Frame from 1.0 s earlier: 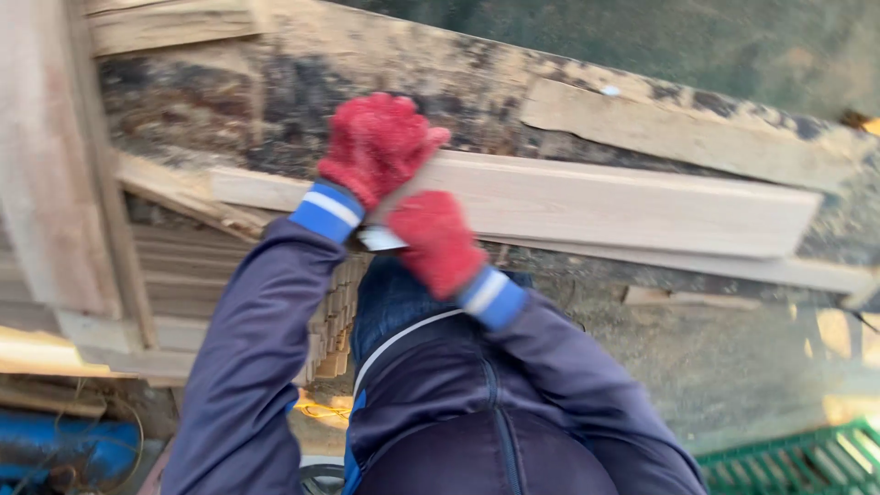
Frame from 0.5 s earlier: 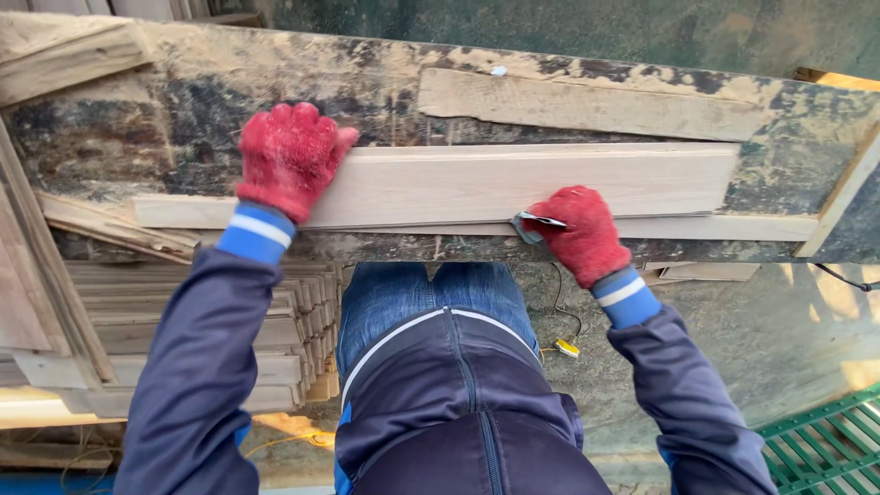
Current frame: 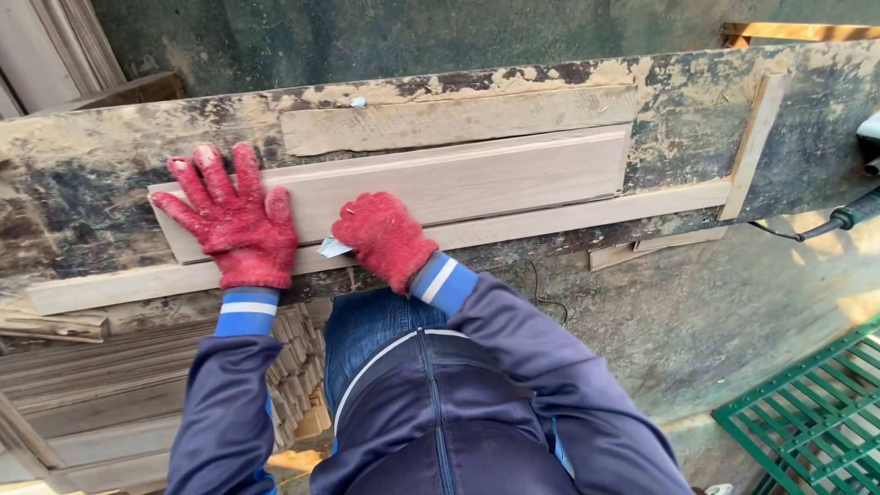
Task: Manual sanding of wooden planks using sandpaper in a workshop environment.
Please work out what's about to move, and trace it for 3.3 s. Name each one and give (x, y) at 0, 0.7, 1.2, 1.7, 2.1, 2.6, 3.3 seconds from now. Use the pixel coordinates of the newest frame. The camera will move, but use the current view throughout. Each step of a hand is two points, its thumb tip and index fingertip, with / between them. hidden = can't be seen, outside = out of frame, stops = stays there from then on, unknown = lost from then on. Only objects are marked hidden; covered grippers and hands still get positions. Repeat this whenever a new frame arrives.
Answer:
wide pale beveled wooden plank: (395, 191) (392, 193) (389, 191) (425, 161) (423, 203) (371, 244) (349, 240)
folded grey-blue sandpaper: (335, 246) (518, 223) (574, 212) (683, 234) (631, 193) (565, 226) (488, 257)
left hand: (284, 187)/(241, 144) (280, 188)/(242, 145) (275, 191)/(241, 146) (200, 177)/(157, 187) (192, 209)/(183, 225) (254, 218)/(174, 195) (308, 204)/(240, 166)
right hand: (354, 236)/(355, 236) (511, 223)/(519, 218) (576, 203)/(579, 205) (664, 222)/(676, 216) (614, 195)/(639, 188) (549, 231)/(562, 225) (484, 256)/(479, 247)

